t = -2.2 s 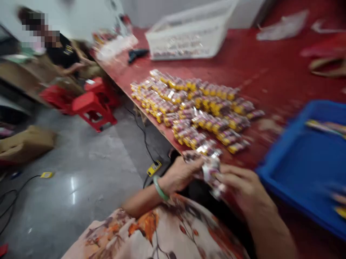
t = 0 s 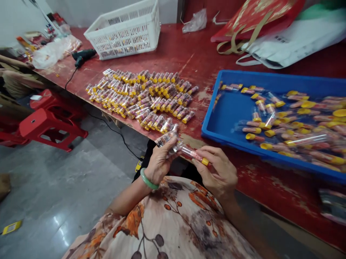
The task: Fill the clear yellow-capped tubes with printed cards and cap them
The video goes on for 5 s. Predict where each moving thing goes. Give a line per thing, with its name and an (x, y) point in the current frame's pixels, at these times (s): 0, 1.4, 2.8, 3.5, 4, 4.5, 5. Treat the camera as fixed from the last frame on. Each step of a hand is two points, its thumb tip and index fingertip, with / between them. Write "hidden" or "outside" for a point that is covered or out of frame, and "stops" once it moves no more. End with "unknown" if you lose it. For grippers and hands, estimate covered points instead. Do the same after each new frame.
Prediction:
stack of printed cards: (168, 141) (169, 146) (173, 147) (174, 149) (176, 148) (183, 155) (184, 153)
clear yellow-capped tube: (195, 155) (191, 158) (202, 160) (196, 160) (199, 162) (195, 169) (198, 167)
left hand: (177, 138)/(175, 137) (178, 139)/(177, 140) (179, 140)/(177, 142) (183, 142)/(182, 145) (185, 146)/(182, 145) (196, 154)/(193, 150) (193, 150)/(189, 150)
right hand: (196, 159)/(195, 153) (192, 163)/(193, 157) (203, 163)/(204, 156) (196, 167)/(195, 162) (202, 167)/(203, 162) (198, 159)/(196, 161) (201, 158)/(200, 161)

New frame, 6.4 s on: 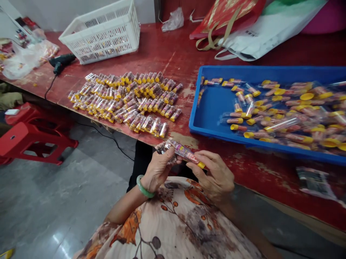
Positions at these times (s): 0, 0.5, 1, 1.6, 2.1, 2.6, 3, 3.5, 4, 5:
stack of printed cards: (166, 148) (171, 151) (174, 152) (171, 147) (161, 137) (146, 136) (157, 133) (180, 132) (184, 132) (170, 136)
clear yellow-capped tube: (191, 157) (185, 156) (185, 154) (183, 152) (178, 138) (174, 86) (178, 87) stops
clear yellow-capped tube: hidden hidden hidden hidden hidden hidden hidden (236, 104) (213, 152) (200, 151)
left hand: (176, 146)/(175, 148) (186, 154)/(183, 151) (188, 155)/(187, 153) (185, 151)/(184, 152) (170, 135)/(173, 141) (151, 131)/(156, 134) (164, 130)/(165, 134) (187, 129)/(185, 129) (194, 131)/(191, 129) (177, 133)/(176, 133)
right hand: (191, 165)/(194, 155) (186, 167)/(190, 151) (184, 163)/(189, 149) (193, 151)/(191, 149) (176, 129)/(177, 122) (167, 76)/(171, 79) (235, 93)/(234, 95) (230, 114)/(234, 113) (209, 143)/(204, 145) (199, 154)/(196, 147)

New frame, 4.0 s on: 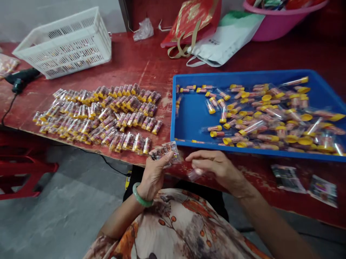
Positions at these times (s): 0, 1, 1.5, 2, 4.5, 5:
stack of printed cards: (165, 153) (151, 159) (155, 160) (160, 167) hidden (195, 204)
clear yellow-capped tube: (196, 173) (182, 175) (188, 176) (189, 182) (207, 194) (215, 201)
left hand: (174, 152)/(172, 148) (158, 156)/(158, 154) (162, 155)/(160, 155) (167, 160)/(164, 159) unknown
right hand: (191, 163)/(187, 164) (183, 179)/(178, 172) (188, 178)/(185, 173) (187, 184)/(187, 177) (214, 219)/(208, 210) (226, 225)/(219, 218)

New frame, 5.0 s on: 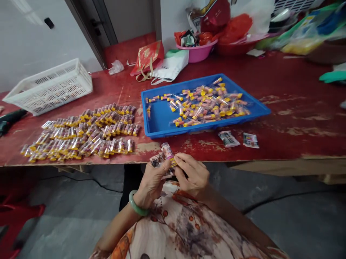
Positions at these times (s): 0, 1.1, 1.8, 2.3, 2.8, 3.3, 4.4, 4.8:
stack of printed cards: (158, 161) (135, 158) (107, 161) (91, 149) (92, 139) (99, 146) (142, 132) (158, 134)
clear yellow-capped tube: (169, 155) (145, 155) (120, 109) (117, 107) (114, 118) (121, 114) hidden hidden
clear yellow-capped tube: hidden hidden hidden hidden hidden hidden (179, 111) (175, 150)
left hand: (171, 161)/(170, 157) (144, 156)/(150, 156) (108, 151)/(116, 154) (94, 142)/(101, 144) (96, 132)/(100, 133) (100, 141)/(103, 142) (151, 127)/(147, 127) (172, 131)/(166, 130)
right hand: (178, 167)/(172, 162) (149, 150)/(150, 144) (115, 105)/(117, 107) (116, 104)/(116, 104) (110, 116)/(111, 113) (117, 114)/(123, 115) (181, 102)/(176, 109) (173, 141)/(171, 142)

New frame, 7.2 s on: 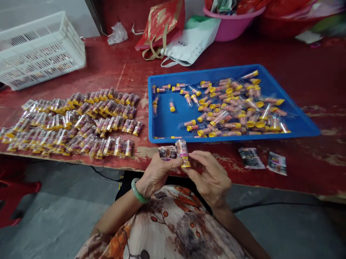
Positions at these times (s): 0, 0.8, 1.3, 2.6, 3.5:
stack of printed cards: (168, 153) (160, 156) (151, 155) (104, 160) (142, 150)
clear yellow-capped tube: (183, 153) (175, 157) (164, 155) (119, 102) hidden
clear yellow-capped tube: (172, 106) (172, 106) (172, 106) (172, 106) (174, 152)
left hand: (185, 160)/(182, 155) (178, 162)/(174, 157) (166, 161)/(165, 157) (107, 154)/(113, 153) (154, 150)/(152, 146)
right hand: (188, 166)/(189, 155) (186, 169)/(183, 166) (174, 169)/(170, 161) (117, 96)/(123, 100) (161, 155)/(164, 151)

